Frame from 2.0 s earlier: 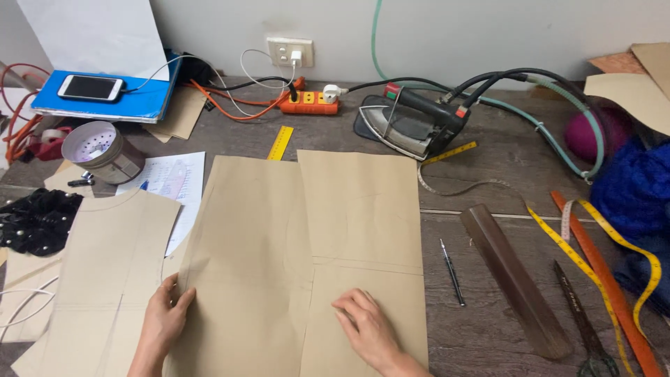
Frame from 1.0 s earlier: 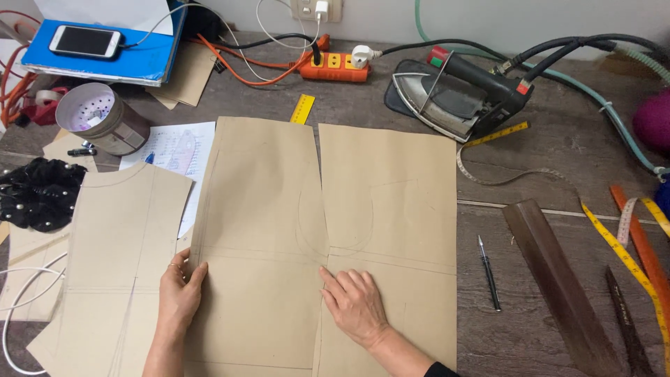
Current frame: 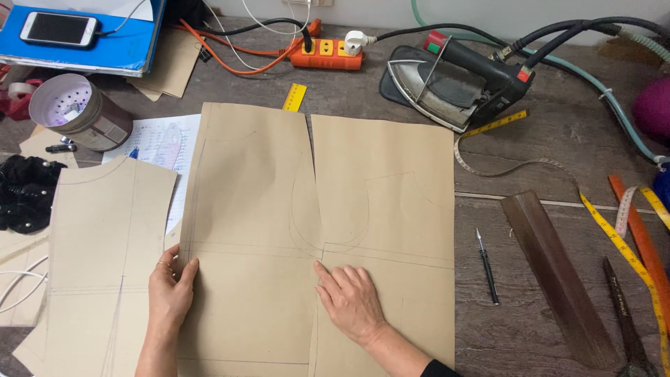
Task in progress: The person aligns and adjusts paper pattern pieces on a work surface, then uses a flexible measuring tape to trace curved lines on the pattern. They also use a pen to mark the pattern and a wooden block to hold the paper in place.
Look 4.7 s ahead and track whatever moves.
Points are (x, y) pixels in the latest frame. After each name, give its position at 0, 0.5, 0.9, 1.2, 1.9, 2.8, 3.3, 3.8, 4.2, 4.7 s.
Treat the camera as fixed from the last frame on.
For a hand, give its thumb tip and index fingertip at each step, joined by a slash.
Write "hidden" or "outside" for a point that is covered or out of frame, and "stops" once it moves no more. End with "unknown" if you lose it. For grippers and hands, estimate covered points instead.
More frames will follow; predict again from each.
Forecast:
brown paper pattern sheet: (251, 243) (250, 237) (252, 237) (254, 242) (253, 245) (252, 245) (251, 243) (256, 243) (252, 260) (252, 260)
left hand: (193, 261)/(183, 246) (191, 262)/(180, 249) (198, 256)/(181, 244) (199, 256)/(178, 242) (312, 301)/(307, 274) (193, 286)/(188, 291) (193, 284)/(191, 285) (192, 286)/(169, 272) outside outside
right hand: (317, 285)/(315, 263) (319, 285)/(315, 264) (319, 285)/(315, 264) (320, 284)/(317, 264) (319, 286)/(316, 264) (316, 287)/(316, 266) (316, 286)/(316, 265) (317, 288)/(317, 266) (317, 291)/(316, 268) (325, 300)/(322, 278)

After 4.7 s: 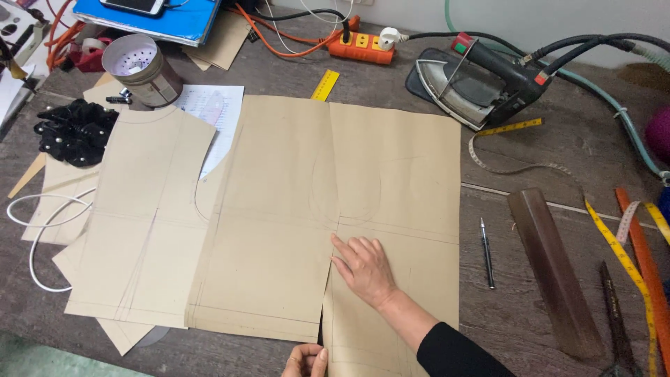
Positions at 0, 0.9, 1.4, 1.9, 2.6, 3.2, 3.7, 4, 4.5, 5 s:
brown paper pattern sheet: (396, 241) (394, 242) (405, 254) stops
left hand: (323, 351)/(322, 353) (284, 299)/(279, 287) (224, 211)/(212, 205) (227, 217)/(222, 212) (224, 228)/(211, 215) (224, 228)/(212, 214) (218, 227)/(207, 212) (216, 227)/(205, 211) (223, 228)/(213, 212) (221, 230)/(210, 212)
right hand: (333, 258)/(332, 238) (322, 263)/(332, 237) (325, 256)/(333, 238) (324, 253)/(332, 233) (321, 251)/(332, 227) (321, 250)/(333, 226) (322, 251)/(332, 225) (322, 251)/(332, 226) (321, 248)/(341, 223) (322, 249)/(333, 226)

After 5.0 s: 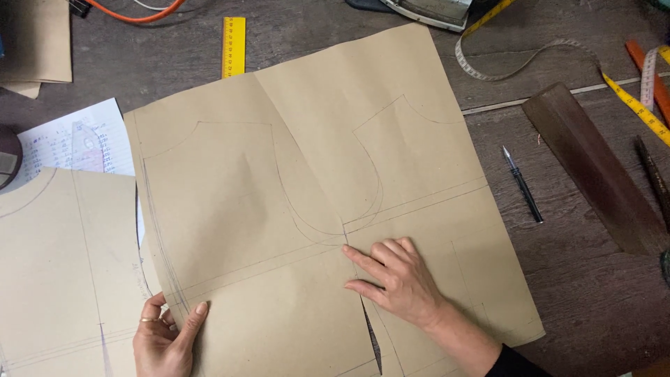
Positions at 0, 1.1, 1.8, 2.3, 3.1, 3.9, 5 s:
left hand: (202, 308)/(175, 292) (204, 306)/(181, 291) (203, 305)/(180, 290) (204, 305)/(181, 290) (343, 287)/(335, 243) (345, 290)/(339, 243) (345, 284)/(340, 246)
right hand: (344, 284)/(344, 250) (344, 282)/(345, 248) (345, 281)/(345, 247) (345, 280)/(345, 246) (346, 284)/(345, 248) (361, 268)/(358, 249) (355, 274)/(354, 265)

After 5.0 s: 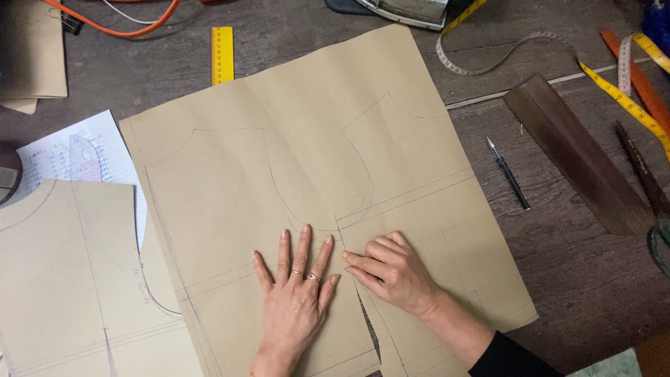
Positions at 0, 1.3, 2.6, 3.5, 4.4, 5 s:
long dark wooden block: (579, 156) (579, 156) (579, 156) (579, 156) (580, 153) (565, 136)
left hand: (338, 276)/(331, 239) (338, 277)/(332, 237) (337, 276)/(333, 238) (338, 277)/(334, 242) (334, 293)/(337, 252) (335, 291)/(338, 251)
right hand: (346, 265)/(345, 256) (347, 265)/(345, 256) (348, 266)/(344, 255) (346, 266)/(343, 256) (555, 157)/(596, 129) (556, 162)/(597, 135)

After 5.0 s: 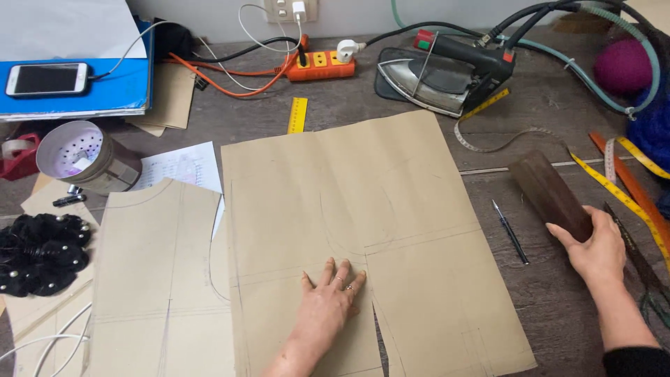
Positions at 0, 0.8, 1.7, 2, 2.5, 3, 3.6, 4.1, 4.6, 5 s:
long dark wooden block: (560, 209) (409, 317) (400, 319) (405, 312) stops
yellow and white measuring tape: (626, 201) (626, 201) (626, 201) (626, 201) (626, 201) (626, 201) (617, 184) (612, 180) (632, 157) (519, 177)
left hand: (354, 309)/(361, 274) (330, 298)/(361, 275) (360, 297)/(360, 276) (360, 301)/(360, 276) (356, 305)/(359, 277) (354, 309)/(357, 276) (356, 304)/(360, 273) (355, 304)/(361, 274) (353, 302)/(363, 273) (339, 301)/(357, 273)
right hand: (551, 228)/(584, 210) (416, 336)/(397, 302) (405, 337)/(386, 302) (432, 260)/(425, 249) (512, 181)/(502, 164) (611, 190)/(605, 180) (607, 177)/(602, 170) (588, 175)/(583, 167) (650, 161)/(656, 153) (448, 216)/(449, 207)

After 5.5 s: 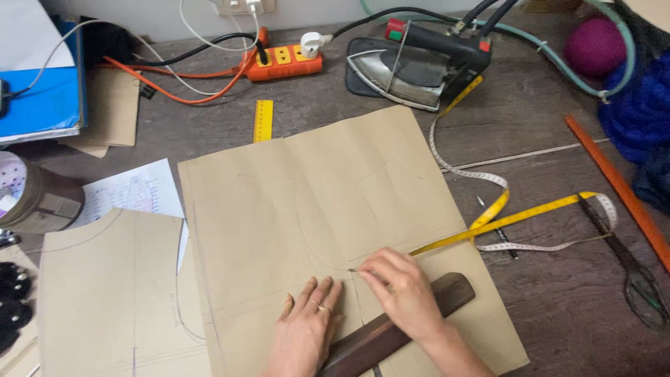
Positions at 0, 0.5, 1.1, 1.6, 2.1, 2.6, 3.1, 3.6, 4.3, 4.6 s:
yellow and white measuring tape: (513, 220) (550, 224) (534, 224) (429, 204) (287, 315) (266, 317) (222, 324) (222, 292) (228, 264) (230, 261)
left hand: (331, 316)/(337, 283) (373, 289)/(378, 280) (373, 300)/(381, 279) (189, 291)/(201, 293) unknown
right hand: (360, 273)/(362, 272) (455, 252)/(449, 242) (594, 201)/(596, 201) (479, 150)/(468, 129) (349, 287)/(337, 280) (382, 180)/(383, 179) (320, 279)/(312, 281) (302, 194)/(303, 191) (289, 177)/(290, 175) (290, 177)/(290, 175)

